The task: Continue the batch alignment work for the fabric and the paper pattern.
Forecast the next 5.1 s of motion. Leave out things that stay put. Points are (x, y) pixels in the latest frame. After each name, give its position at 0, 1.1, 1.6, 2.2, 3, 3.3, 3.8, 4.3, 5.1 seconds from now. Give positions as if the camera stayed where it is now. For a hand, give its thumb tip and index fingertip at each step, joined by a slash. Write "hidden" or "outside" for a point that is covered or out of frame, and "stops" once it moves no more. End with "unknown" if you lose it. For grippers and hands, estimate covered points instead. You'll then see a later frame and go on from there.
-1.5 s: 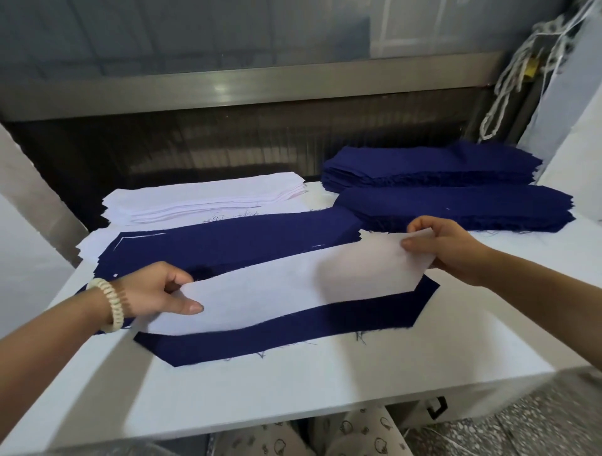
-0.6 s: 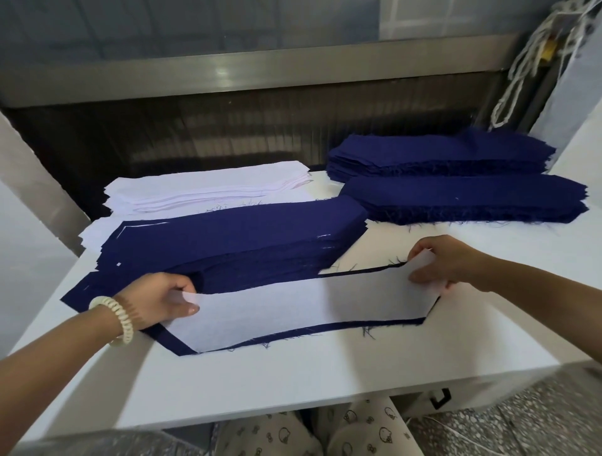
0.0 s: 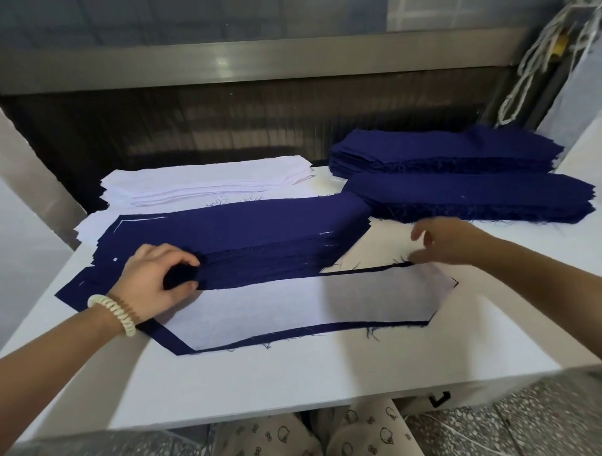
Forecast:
white paper pattern: hidden (237, 201) (237, 199) (240, 172) (273, 191) (283, 214) (289, 246) (293, 290) (296, 299)
left hand: (200, 286)/(200, 267) (207, 214)/(196, 208) (203, 210)/(196, 211) (182, 196)/(175, 169) (213, 221)/(213, 194) (222, 247)/(234, 204) (230, 276)/(211, 267) (202, 305)/(198, 292) (200, 297)/(201, 293)
right hand: (406, 258)/(411, 239) (288, 204)/(292, 198) (290, 195)/(295, 200) (308, 152)/(297, 144) (357, 173)/(352, 152) (374, 183)/(368, 163) (407, 212)/(397, 197) (427, 250)/(411, 244) (423, 276)/(409, 270)

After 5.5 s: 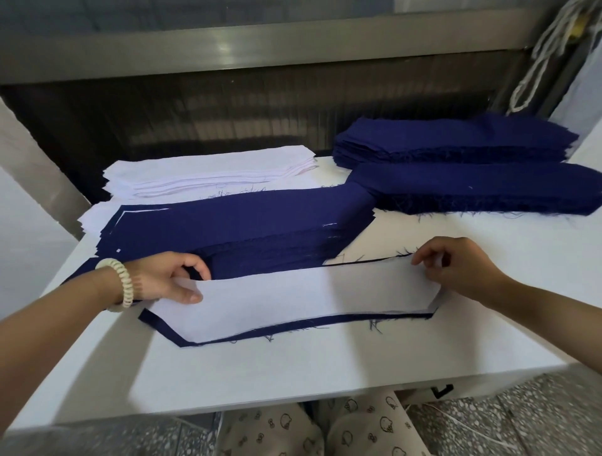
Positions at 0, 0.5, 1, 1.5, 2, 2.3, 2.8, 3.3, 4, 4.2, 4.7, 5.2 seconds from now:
navy fabric piece: (475, 179) (475, 179) (475, 179) (475, 179) (475, 179) (475, 179) (469, 178) (471, 172) (366, 199) (325, 213) (303, 280) (295, 295)
left hand: (199, 301)/(205, 284) (203, 297)/(206, 284) (204, 303)/(208, 283) (216, 290)/(206, 272) (237, 251)/(235, 249) (252, 243)/(258, 226) (254, 243)/(259, 229) (261, 235)/(260, 216) (263, 227)/(269, 221) (230, 239)/(240, 234) (186, 280)/(200, 290) (179, 307)/(184, 307)
right hand: (429, 274)/(414, 267) (428, 274)/(413, 270) (431, 274)/(415, 270) (422, 264)/(413, 256) (389, 198)/(390, 175) (388, 189)/(388, 181) (394, 171)/(397, 178) (394, 153)/(396, 153) (367, 225)/(354, 216) (404, 219)/(394, 214) (418, 276)/(402, 269) (437, 296)/(413, 284)

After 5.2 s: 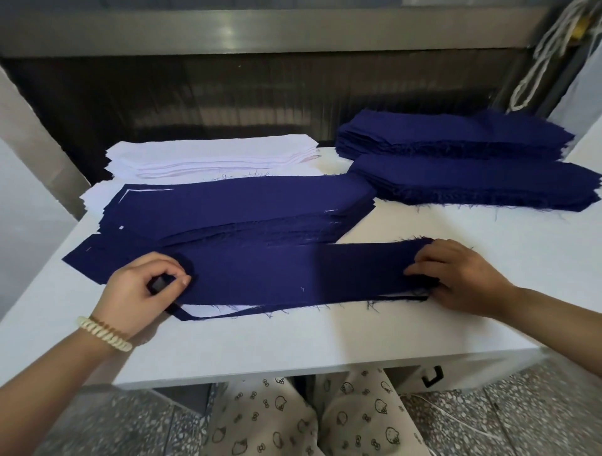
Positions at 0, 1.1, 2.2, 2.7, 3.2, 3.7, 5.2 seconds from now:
navy fabric piece: (263, 310) hidden (275, 218) (253, 202) hidden hidden hidden
navy fabric piece: (296, 275) (297, 278) (273, 205) (249, 193) stops
navy fabric piece: (475, 172) (475, 172) (475, 172) (475, 172) (475, 172) (475, 172) (427, 195)
left hand: (181, 284)/(187, 283) (185, 289)/(170, 271) (154, 202)/(151, 193) (144, 188)/(116, 189) (149, 188)/(103, 199) (236, 212)/(201, 204) (326, 196)/(336, 190)
right hand: (433, 282)/(411, 269) (421, 265)/(415, 253) (401, 202)/(397, 176) (359, 187)/(356, 168) (352, 182)/(354, 156) (388, 188)/(395, 165) (346, 209)/(343, 205)

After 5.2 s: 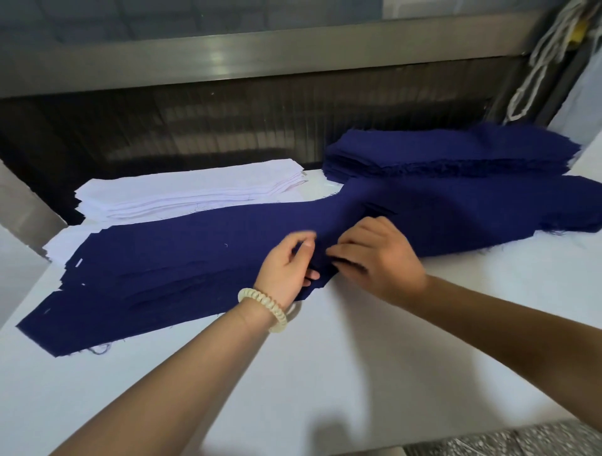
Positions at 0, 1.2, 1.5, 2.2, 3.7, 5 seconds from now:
navy fabric piece: (423, 226) (289, 322) (291, 323) (289, 338) stops
white paper pattern: hidden hidden hidden (202, 208) (204, 211) (233, 222)
left hand: (309, 238)/(320, 231) (184, 320)/(160, 330) (179, 293)/(157, 292) (178, 229)/(160, 218) (163, 228)/(167, 219) (136, 246)/(131, 251)
right hand: (332, 254)/(329, 248) (340, 321)/(323, 308) (339, 306)/(323, 302) (274, 215)/(275, 197) (272, 203)/(263, 191) (355, 192)/(353, 193)

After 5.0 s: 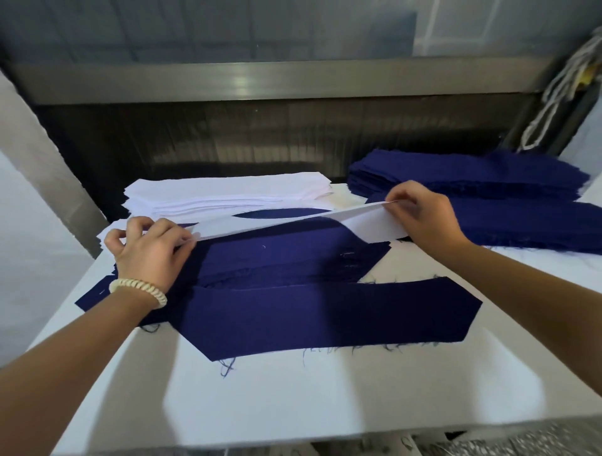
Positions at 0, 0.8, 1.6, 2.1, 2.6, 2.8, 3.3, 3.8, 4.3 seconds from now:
white paper pattern: (277, 222) (322, 314) (313, 321) stops
white paper pattern: hidden hidden hidden (239, 211) (239, 211) (239, 211) (241, 206) (249, 200) (249, 210)
left hand: (187, 239)/(182, 243) (215, 298)/(199, 311) (215, 258)/(199, 251) (203, 229)/(191, 220) (203, 231)/(188, 222) (203, 230)/(187, 223) (189, 215)/(181, 219) (178, 229)/(188, 211) (190, 233)/(191, 227)
right hand: (388, 202)/(386, 204) (420, 290)/(429, 284) (354, 230)/(346, 225) (306, 213)/(310, 206) (299, 218)/(305, 213) (300, 218)/(305, 213) (305, 213)/(311, 221) (303, 210)/(299, 199) (297, 214)/(298, 210)

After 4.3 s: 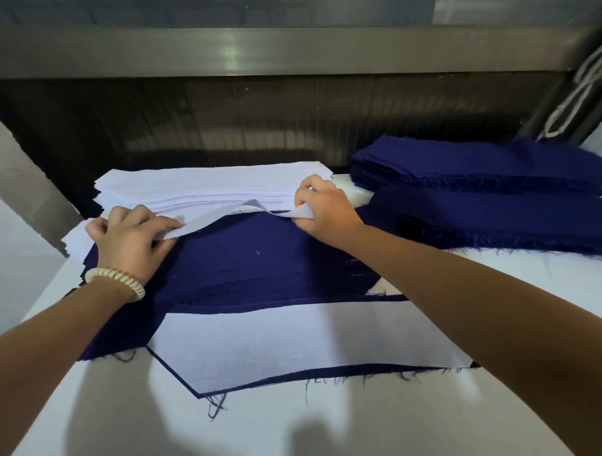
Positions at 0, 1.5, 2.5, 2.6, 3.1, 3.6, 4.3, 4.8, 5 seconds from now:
white paper pattern: (240, 209) (321, 316) (326, 333) (326, 333) (334, 334) stops
left hand: (171, 235)/(172, 229) (194, 304)/(191, 300) (204, 337)/(207, 320) (209, 338)/(209, 306) (244, 292)/(240, 269) (291, 258)/(297, 240) (287, 258)/(294, 245) (294, 246)/(301, 234) (334, 221)/(339, 185)
right hand: (296, 213)/(297, 208) (452, 308)/(452, 275) (461, 327)/(459, 279) (456, 320)/(458, 280) (420, 227)/(424, 199) (416, 205)/(414, 211) (421, 205)/(422, 206) (436, 178)/(443, 182) (409, 184)/(416, 188)

